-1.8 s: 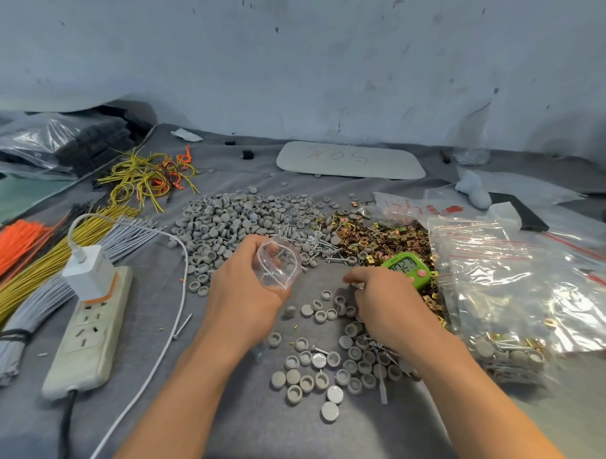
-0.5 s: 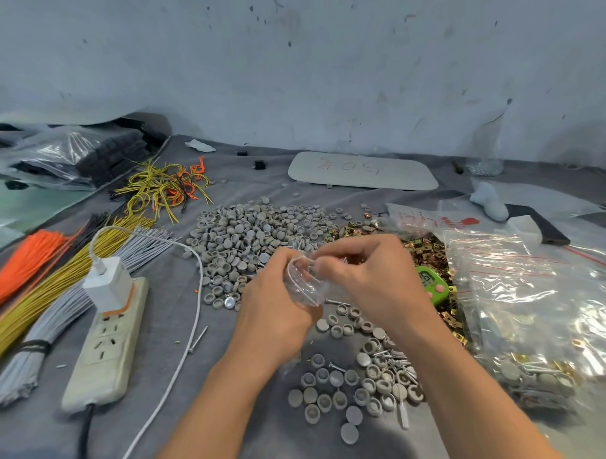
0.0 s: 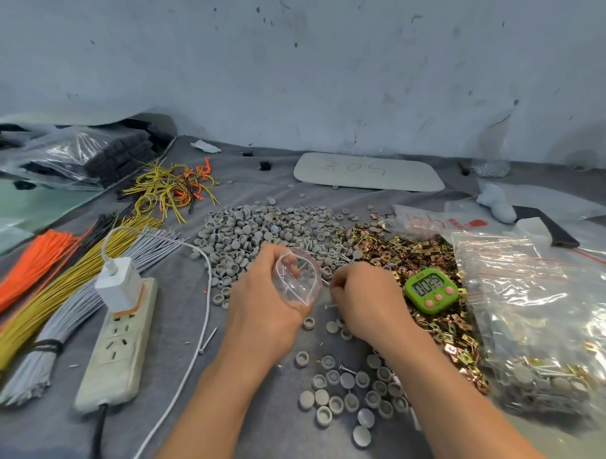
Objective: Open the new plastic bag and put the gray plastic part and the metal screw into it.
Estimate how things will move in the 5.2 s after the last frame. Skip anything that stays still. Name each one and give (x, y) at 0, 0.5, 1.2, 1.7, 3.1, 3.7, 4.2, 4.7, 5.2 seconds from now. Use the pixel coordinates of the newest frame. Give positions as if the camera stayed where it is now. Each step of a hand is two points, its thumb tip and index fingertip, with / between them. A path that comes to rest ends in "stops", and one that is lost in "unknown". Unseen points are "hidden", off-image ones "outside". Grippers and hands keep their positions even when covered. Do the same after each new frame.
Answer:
small clear zip bag: (295, 282) (285, 282) (281, 270) (277, 275) (295, 291) (351, 304) (372, 315) stops
left hand: (307, 299)/(295, 269) (298, 297)/(285, 268) (301, 288)/(287, 260) (290, 292)/(276, 261) (299, 269)/(283, 257) (367, 335)/(362, 276) (387, 303)/(393, 279) (379, 304)/(386, 289) (416, 319)/(415, 296)
right hand: (338, 292)/(329, 292) (335, 303)/(329, 301) (359, 248)/(347, 246) (380, 296)/(377, 295) (415, 287)/(405, 292) (422, 337)/(414, 339) (427, 341)/(419, 341) (421, 341)/(423, 330) (418, 305)/(426, 299)

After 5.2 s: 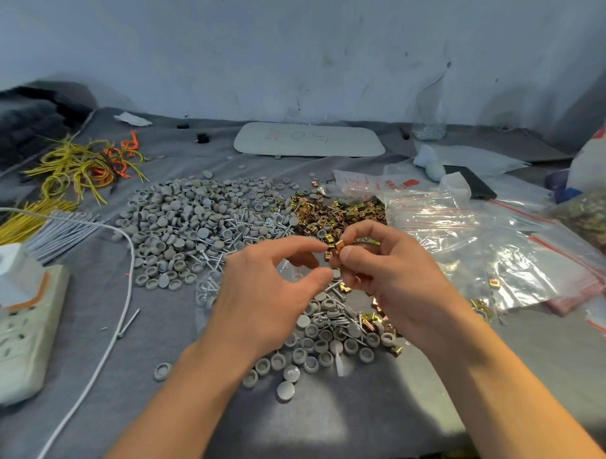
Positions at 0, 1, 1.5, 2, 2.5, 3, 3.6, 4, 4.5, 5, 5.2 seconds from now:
small clear zip bag: (291, 272) (291, 272) (291, 272) (291, 272) (291, 272) (291, 272) (291, 272) (283, 269) (276, 266) (253, 240) (213, 234)
brass metal clip: (338, 246) (314, 249) (311, 263) (303, 277) (304, 268) hidden hidden hidden hidden hidden hidden
left hand: (330, 270)/(329, 248) (319, 270)/(318, 234) (322, 275)/(321, 260) (309, 285)/(314, 271) (305, 267)/(314, 254) (304, 275)/(317, 269) (277, 244)/(288, 239) (304, 258)/(311, 249) (279, 310)/(277, 224) (276, 257)/(264, 215) (245, 226)/(229, 190)
right hand: (335, 257)/(340, 250) (317, 250)/(309, 257) (316, 257)/(327, 282) (308, 268)/(318, 294) (303, 272)/(308, 279) (302, 281)/(303, 284) (309, 270)/(307, 264) (298, 247)/(287, 263) (316, 262)/(314, 253) (304, 225)/(297, 216) (340, 259)/(325, 263)

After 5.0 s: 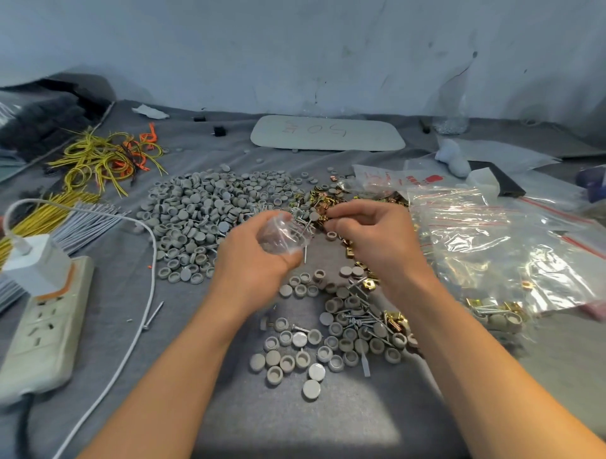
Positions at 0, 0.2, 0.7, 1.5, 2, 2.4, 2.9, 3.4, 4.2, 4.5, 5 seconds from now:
small clear zip bag: (283, 238) (246, 232) (277, 237) (312, 262) (316, 265) (310, 262) (315, 262) (308, 262) (292, 241) (305, 253) (312, 263)
brass metal clip: hidden hidden hidden (352, 244) (336, 252) (339, 251) (334, 270) hidden hidden hidden hidden
brass metal clip: hidden hidden hidden hidden hidden hidden hidden hidden hidden (362, 271) (344, 267)
left hand: (305, 257)/(294, 213) (276, 224)/(261, 187) (298, 249)/(286, 196) (319, 281)/(321, 227) (329, 287)/(333, 239) (327, 282)/(326, 245) (330, 283)/(330, 241) (316, 280)/(324, 241) (308, 259)/(295, 202) (315, 269)/(315, 211) (320, 281)/(321, 222)
right hand: (334, 225)/(328, 215) (369, 261)/(355, 265) (378, 282)/(359, 277) (359, 242)/(352, 251) (342, 236)/(346, 272) (342, 235)/(347, 265) (345, 263)/(345, 271) (369, 267)/(365, 269) (383, 284)/(380, 293) (363, 283)/(358, 264) (339, 279)/(335, 256)

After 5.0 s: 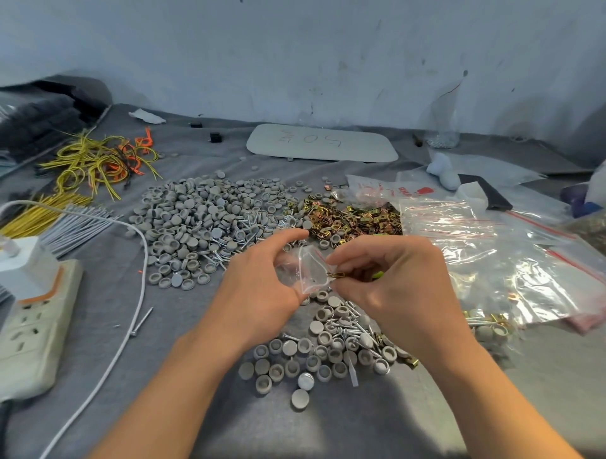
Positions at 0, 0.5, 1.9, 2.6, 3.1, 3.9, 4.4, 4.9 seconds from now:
small clear zip bag: (304, 271) (295, 272) (322, 268) (309, 270) (300, 250) (334, 275) (317, 268) (300, 274)
brass metal clip: (335, 275) (292, 265) hidden hidden hidden hidden hidden hidden
brass metal clip: hidden hidden (380, 328) (380, 328) (380, 328) (369, 274) hidden hidden
left hand: (311, 289)/(313, 231) (314, 298)/(321, 224) (335, 287)/(336, 227) (331, 293)/(340, 239) (321, 266)/(320, 223) (347, 295)/(353, 244) (323, 279)/(340, 251) (305, 240)/(308, 213)
right hand: (330, 288)/(327, 265) (300, 278)/(296, 279) (357, 273)/(351, 260) (316, 270)/(312, 256) (379, 314)/(371, 316) (371, 279)/(371, 274) (339, 249)/(332, 239) (310, 256)/(319, 243)

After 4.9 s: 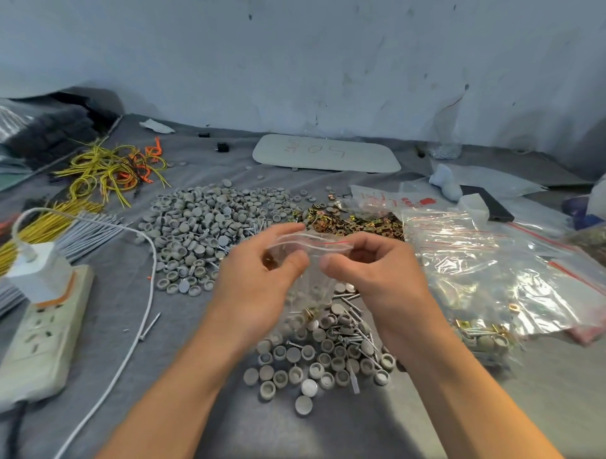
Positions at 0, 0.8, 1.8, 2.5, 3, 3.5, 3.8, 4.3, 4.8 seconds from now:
small clear zip bag: (305, 282) (309, 279) (300, 295) (314, 281) (273, 287) (266, 288) (315, 261) (422, 235) (462, 264)
left hand: (311, 248)/(313, 223) (285, 242)/(286, 237) (302, 258)/(302, 254) (291, 240)/(289, 241) (249, 211)/(283, 230) (234, 212)/(244, 217) (306, 291)/(305, 272) (389, 273)/(378, 234) (438, 296)/(437, 276)
right hand: (315, 264)/(324, 252) (335, 251)/(339, 257) (298, 258)/(295, 260) (339, 241)/(328, 247) (324, 284)/(310, 289) (272, 316)/(255, 315) (309, 262)/(305, 267) (385, 261)/(370, 250) (473, 283)/(471, 280)

